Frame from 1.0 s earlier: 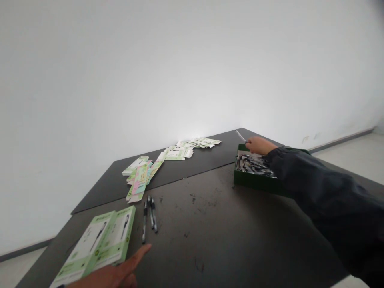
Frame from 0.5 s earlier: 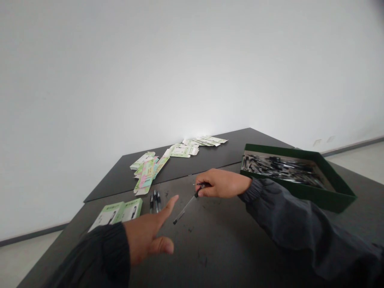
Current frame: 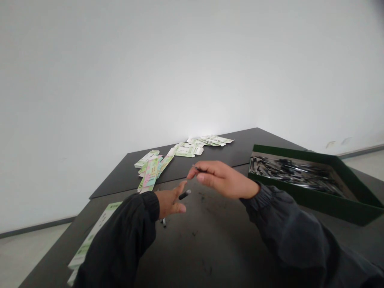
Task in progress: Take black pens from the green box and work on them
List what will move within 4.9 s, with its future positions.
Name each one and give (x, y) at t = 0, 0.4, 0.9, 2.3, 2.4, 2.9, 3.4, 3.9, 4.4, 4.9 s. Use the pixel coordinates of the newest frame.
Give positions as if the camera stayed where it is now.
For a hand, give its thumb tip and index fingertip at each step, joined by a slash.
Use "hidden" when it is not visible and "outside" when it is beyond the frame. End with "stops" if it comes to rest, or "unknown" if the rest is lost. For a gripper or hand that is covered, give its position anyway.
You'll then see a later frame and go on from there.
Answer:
thin black ink refill: (201, 170) (209, 166) (200, 170) (199, 171) (199, 172) (200, 171) (193, 181) (189, 184) (188, 189) hidden
right hand: (197, 180)/(190, 182) (213, 153)/(206, 162) (204, 159)/(200, 168) (206, 157)/(200, 165) (205, 156)/(200, 164) (205, 157)/(199, 165) (195, 178)/(185, 179) (192, 180)/(188, 181) (188, 191)/(189, 189) (187, 201)/(183, 193)

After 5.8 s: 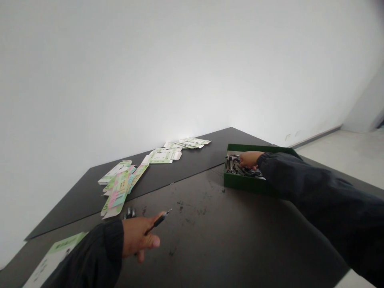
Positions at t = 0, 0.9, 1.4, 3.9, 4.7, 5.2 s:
left hand: (161, 240)/(165, 212) (163, 242)/(167, 213) (159, 241)/(165, 212) (153, 233)/(161, 213) stops
right hand: (240, 167)/(249, 170) (240, 162)/(242, 165) (255, 162)/(257, 164) (271, 165)/(270, 164) (272, 166)/(269, 166) (266, 172)/(271, 173)

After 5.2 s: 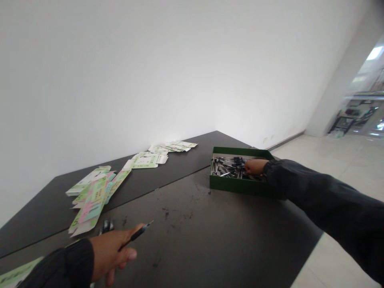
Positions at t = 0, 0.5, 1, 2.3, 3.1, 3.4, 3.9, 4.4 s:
clear pen barrel with black grip: (134, 237) (135, 236) (133, 237) (136, 237) (139, 232) (139, 232) (138, 233) (143, 229)
left hand: (133, 248)/(143, 226) (132, 247)/(143, 226) (133, 250)/(142, 228) (131, 252)/(143, 226) (131, 257)/(141, 226) (131, 256)/(141, 225) (131, 255)/(143, 226) (136, 252)/(143, 225)
right hand: (247, 173)/(251, 174) (237, 172)/(234, 169) (231, 163)/(232, 160) (236, 173)/(237, 174) (235, 164)/(236, 165) (230, 163)/(232, 164) (225, 159)/(225, 159) (183, 180)/(182, 178)

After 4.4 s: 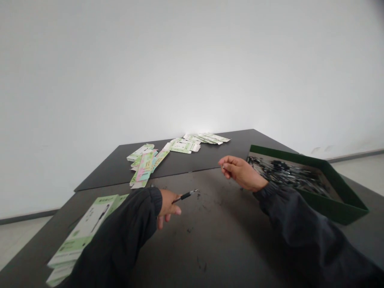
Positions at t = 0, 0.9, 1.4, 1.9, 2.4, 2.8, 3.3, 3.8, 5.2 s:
clear pen barrel with black grip: (182, 198) (185, 196) (186, 196) (188, 197) (188, 198) stops
small silver pen tip cone: (223, 166) (201, 187) (200, 188) (199, 190) (199, 192) (200, 193) (202, 192) hidden (202, 193)
left hand: (178, 212)/(181, 195) (181, 211)/(183, 199) (182, 211)/(183, 198) (184, 211)/(185, 199) (184, 213)/(185, 201) stops
right hand: (224, 166)/(222, 164) (202, 187)/(201, 185) (201, 189)/(201, 188) (202, 192)/(200, 191) (202, 193)/(201, 193) (202, 193)/(202, 195) (202, 196)/(201, 193) stops

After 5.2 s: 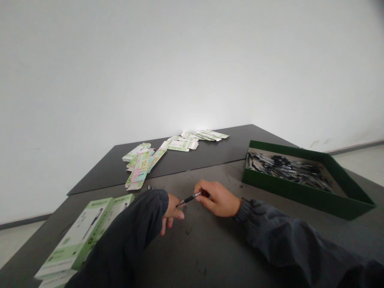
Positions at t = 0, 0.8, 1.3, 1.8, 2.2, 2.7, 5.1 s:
clear pen barrel with black grip: (187, 200) (186, 200) (187, 201) (186, 200) (187, 200) (186, 201) (188, 191)
small silver pen tip cone: (198, 194) (198, 194) (198, 194) (198, 193) (199, 194) hidden (198, 184)
left hand: (181, 218)/(184, 203) (181, 217)/(184, 202) (182, 218)/(184, 204) (180, 216)/(183, 203) (181, 216)/(184, 203) (181, 217)/(184, 204) (187, 205)/(186, 188)
right hand: (199, 200)/(197, 196) (200, 199)/(197, 198) (198, 198)/(201, 200) (198, 199)/(196, 196) (196, 202)/(195, 194) (197, 199)/(200, 200) (195, 187)/(190, 188)

